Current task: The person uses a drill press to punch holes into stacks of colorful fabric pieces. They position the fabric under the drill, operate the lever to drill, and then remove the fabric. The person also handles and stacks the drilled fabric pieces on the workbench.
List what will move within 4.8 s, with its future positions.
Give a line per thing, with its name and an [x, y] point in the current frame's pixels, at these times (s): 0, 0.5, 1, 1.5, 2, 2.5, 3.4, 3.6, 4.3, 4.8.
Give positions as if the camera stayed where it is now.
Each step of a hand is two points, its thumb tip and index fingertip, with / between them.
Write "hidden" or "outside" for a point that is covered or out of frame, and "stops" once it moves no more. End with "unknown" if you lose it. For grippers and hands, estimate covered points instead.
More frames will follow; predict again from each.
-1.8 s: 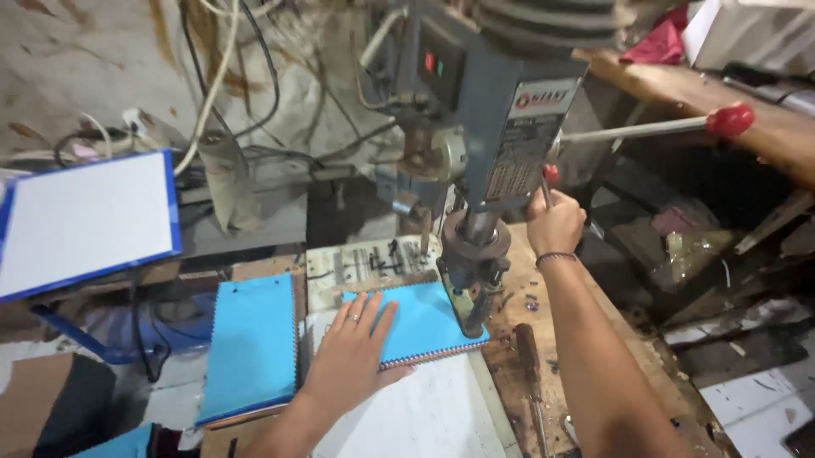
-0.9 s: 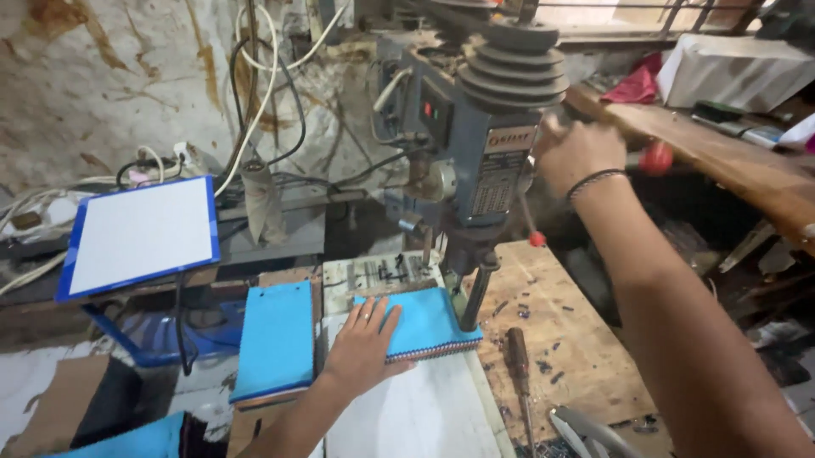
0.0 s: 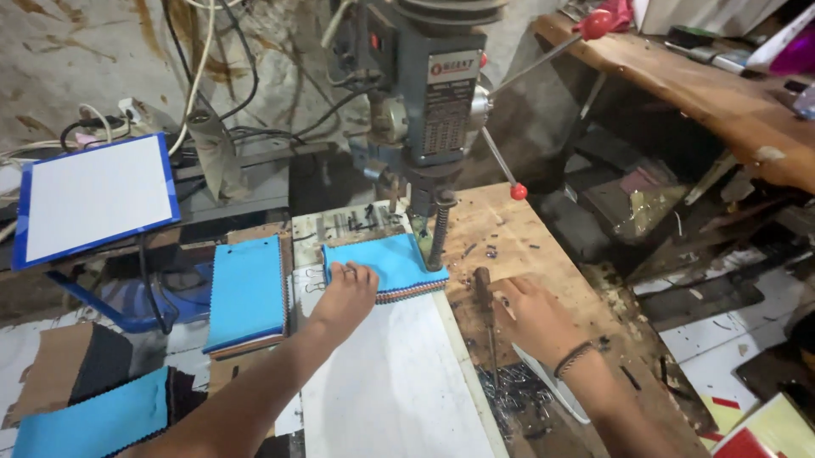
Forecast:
fabric swatch stack with blue and green faces: [385, 267] [385, 270] [385, 308] [388, 401] [388, 407] [388, 403] [391, 398] stops
screwdriver with brown handle: [488, 318] [487, 316] [487, 314] [506, 291] [496, 321] [464, 343] [469, 339] [458, 339] [442, 356] [514, 324]
left hand: [356, 294]/[364, 273] [355, 290]/[362, 277] [374, 339]/[370, 325] [410, 336]/[376, 317] [434, 370]/[396, 345] [431, 353]/[420, 352] [434, 350]/[429, 353] [433, 349]/[431, 348] [440, 341]/[434, 341] [435, 348]/[428, 336]
right hand: [497, 308]/[490, 293] [492, 318]/[490, 303] [479, 311]/[488, 280] [512, 302]/[500, 281] [474, 334]/[467, 311] [452, 354]/[442, 336] [448, 351]/[446, 328] [446, 350]/[438, 330] [439, 357]/[419, 340] [482, 333]/[497, 312]

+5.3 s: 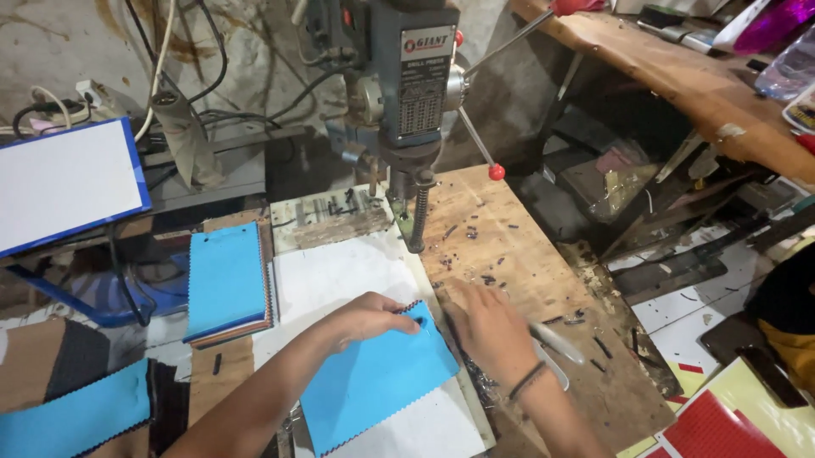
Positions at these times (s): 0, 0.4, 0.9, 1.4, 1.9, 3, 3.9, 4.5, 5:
fabric swatch stack with blue and green faces: [378, 378] [378, 381] [381, 379] [381, 378] [359, 359] [361, 360] [367, 359] [365, 356] [373, 352]
screwdriver with brown handle: [461, 341] [494, 359] stops
left hand: [419, 329]/[411, 317] [420, 334]/[403, 300] [410, 346]/[386, 323] [349, 408]/[333, 361] [326, 430]/[314, 394] [294, 409]/[286, 412] [313, 342]/[283, 359] [302, 341]/[275, 335] [343, 390]/[340, 334]
right hand: [446, 309]/[453, 282] [413, 316]/[414, 302] [417, 319]/[411, 294] [440, 348]/[418, 318] [430, 381]/[418, 359] [400, 316]/[429, 334] [401, 317]/[425, 294] [402, 320]/[423, 295] [418, 309]/[425, 298]

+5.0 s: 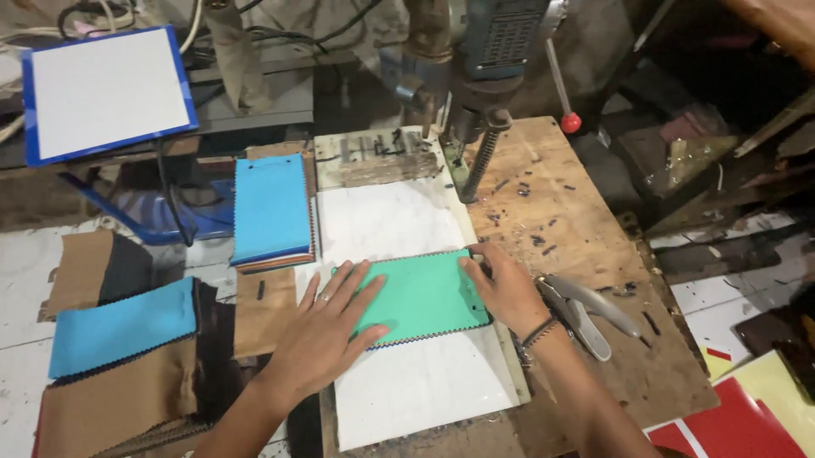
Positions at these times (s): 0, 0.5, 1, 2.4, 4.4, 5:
fabric swatch stack with blue and green faces: [415, 298] [406, 298] [423, 256] [409, 195] stops
drill press feed lever with red knobs: [558, 18] [558, 18] [558, 18] [558, 18] [562, 2] [567, 23]
left hand: [385, 331]/[384, 276] [360, 370]/[352, 330] [374, 305]/[371, 276] [397, 238]/[395, 214] [416, 236]/[393, 177] [416, 237]/[393, 179]
right hand: [464, 261]/[470, 251] [466, 262]/[471, 248] [477, 221]/[484, 215] [476, 181]/[470, 186] [590, 98]/[541, 104] [598, 16]/[585, 42]

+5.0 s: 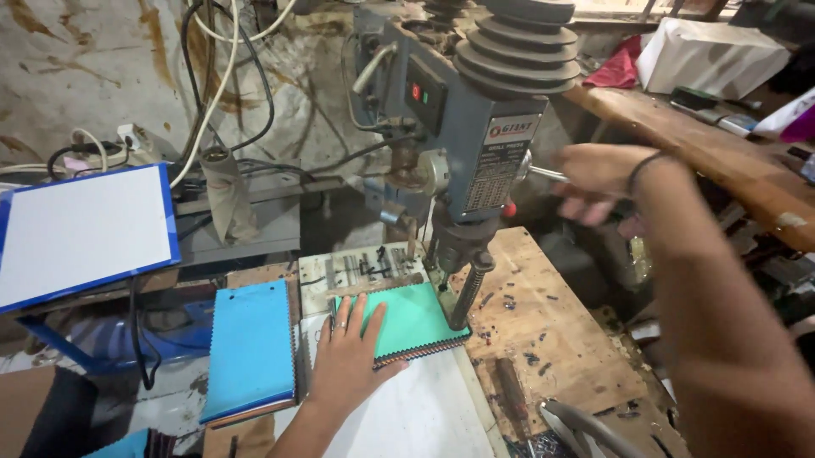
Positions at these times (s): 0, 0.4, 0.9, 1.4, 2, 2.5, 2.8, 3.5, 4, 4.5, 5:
right hand: [560, 170]/[552, 188] [555, 103]/[537, 100] [616, 7]/[580, 37] [652, 94]/[624, 126] [595, 139]/[603, 197] [557, 152]/[604, 182] [557, 143]/[592, 179] [570, 121]/[554, 106] [564, 133]/[578, 146] [583, 137]/[577, 122] [606, 131]/[617, 172]

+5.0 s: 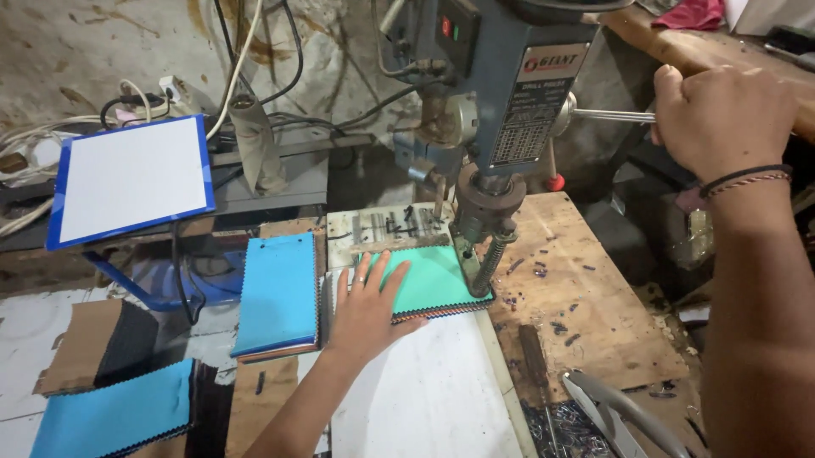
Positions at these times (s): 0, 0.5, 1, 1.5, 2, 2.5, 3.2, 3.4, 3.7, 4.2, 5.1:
right hand: [671, 72]/[680, 123] [680, 71]/[699, 124] [679, 73]/[699, 127] [682, 77]/[694, 118] [682, 76]/[693, 121] [683, 83]/[692, 147] [683, 91]/[690, 150] [684, 93]/[688, 148] [685, 93]/[687, 155] [685, 97]/[684, 159] [683, 105]/[680, 174]

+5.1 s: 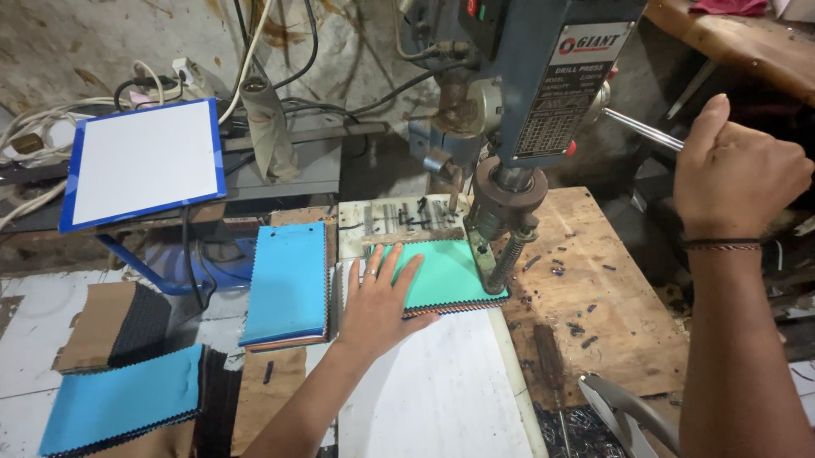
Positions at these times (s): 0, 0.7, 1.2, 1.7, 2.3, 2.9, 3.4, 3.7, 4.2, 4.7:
right hand: [726, 97]/[717, 173] [680, 106]/[688, 165] [636, 130]/[703, 191] [637, 131]/[690, 192] [636, 131]/[679, 190] [643, 127]/[682, 189] [635, 128]/[671, 187] [664, 122]/[668, 178] [691, 126]/[688, 190] [695, 124]/[697, 197]

